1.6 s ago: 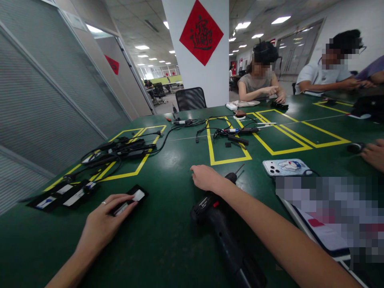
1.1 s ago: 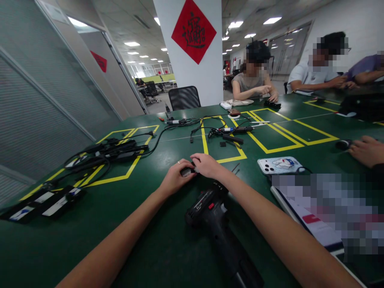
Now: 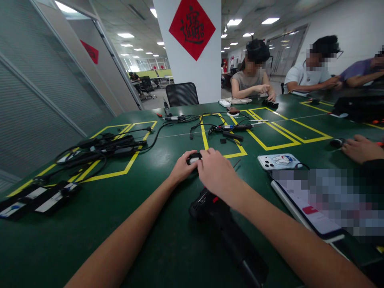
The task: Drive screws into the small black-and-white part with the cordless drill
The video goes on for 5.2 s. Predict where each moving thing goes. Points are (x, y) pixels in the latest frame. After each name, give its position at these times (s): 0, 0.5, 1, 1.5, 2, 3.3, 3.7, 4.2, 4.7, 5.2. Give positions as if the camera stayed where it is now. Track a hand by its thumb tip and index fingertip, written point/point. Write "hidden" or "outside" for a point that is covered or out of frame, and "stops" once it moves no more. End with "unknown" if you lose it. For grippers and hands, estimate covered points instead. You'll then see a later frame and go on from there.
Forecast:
black and red cordless drill: (218, 210) (218, 210) (221, 211) (223, 211) (223, 206) (158, 181) (158, 180) (156, 179) (155, 183) (153, 186)
left hand: (200, 162)/(199, 152) (201, 161)/(198, 153) (200, 160)/(198, 153) (201, 161)/(198, 153) (188, 153)/(189, 150) (173, 182)/(177, 170) (177, 189)/(181, 174) (171, 182)/(178, 177) (173, 184)/(175, 179) (172, 186)/(175, 182)
right hand: (201, 162)/(201, 156) (230, 244)/(232, 213) (235, 245)/(236, 222) (237, 247)/(236, 224) (239, 243)/(236, 215) (210, 155)/(208, 150) (200, 165)/(201, 151) (198, 163)/(200, 151) (198, 169)/(201, 150) (207, 163)/(205, 149)

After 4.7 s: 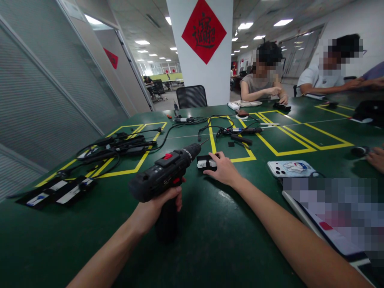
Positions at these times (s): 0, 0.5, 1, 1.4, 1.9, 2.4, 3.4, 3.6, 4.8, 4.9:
small black-and-white part: (207, 162) (211, 160) (212, 159) (211, 159) (212, 158) stops
black and red cordless drill: (164, 184) (162, 187) (160, 198) (162, 203) (160, 195) (163, 197) (169, 194) (167, 195) (171, 194) (171, 194)
left hand: (181, 186)/(184, 181) (180, 188)/(183, 184) (177, 200)/(180, 195) (177, 205)/(182, 200) (177, 198)/(181, 191) (179, 198)/(180, 195) (183, 196)/(186, 197) (183, 196)/(184, 193) (186, 194)/(187, 197) (187, 194)/(187, 196)
right hand: (206, 171)/(209, 153) (215, 166)/(213, 151) (212, 162)/(214, 151) (212, 162)/(214, 151) (211, 159)/(213, 149) stops

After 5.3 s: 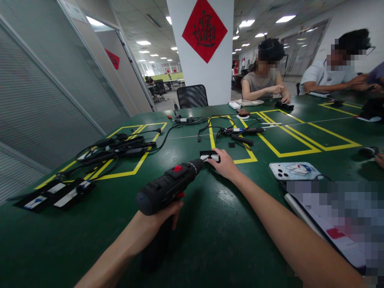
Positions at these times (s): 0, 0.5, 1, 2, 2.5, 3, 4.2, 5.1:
left hand: (184, 199)/(185, 199) (183, 199)/(184, 199) (183, 199)/(183, 203) (182, 201)/(182, 208) (183, 200)/(183, 206) (183, 199)/(182, 206) (184, 199)/(186, 208) (184, 200)/(183, 209)

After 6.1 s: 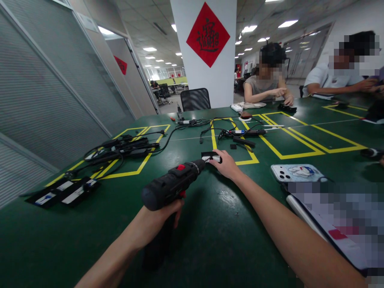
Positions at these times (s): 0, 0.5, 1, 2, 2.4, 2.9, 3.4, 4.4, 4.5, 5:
left hand: (184, 199)/(183, 208) (184, 201)/(185, 202) (183, 201)/(185, 204) (184, 202)/(186, 202) (183, 200)/(185, 200) (184, 201)/(184, 202) (183, 201)/(183, 203) (183, 200)/(185, 199) stops

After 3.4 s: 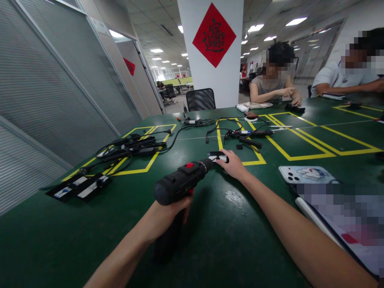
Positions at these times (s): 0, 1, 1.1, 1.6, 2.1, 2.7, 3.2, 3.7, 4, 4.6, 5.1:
left hand: (192, 198)/(192, 200) (193, 198)/(194, 196) (192, 198)/(194, 197) (193, 198)/(195, 197) (193, 197)/(195, 197) (194, 197)/(194, 198) (193, 197)/(195, 197) (192, 195)/(195, 192) (192, 197)/(195, 197) stops

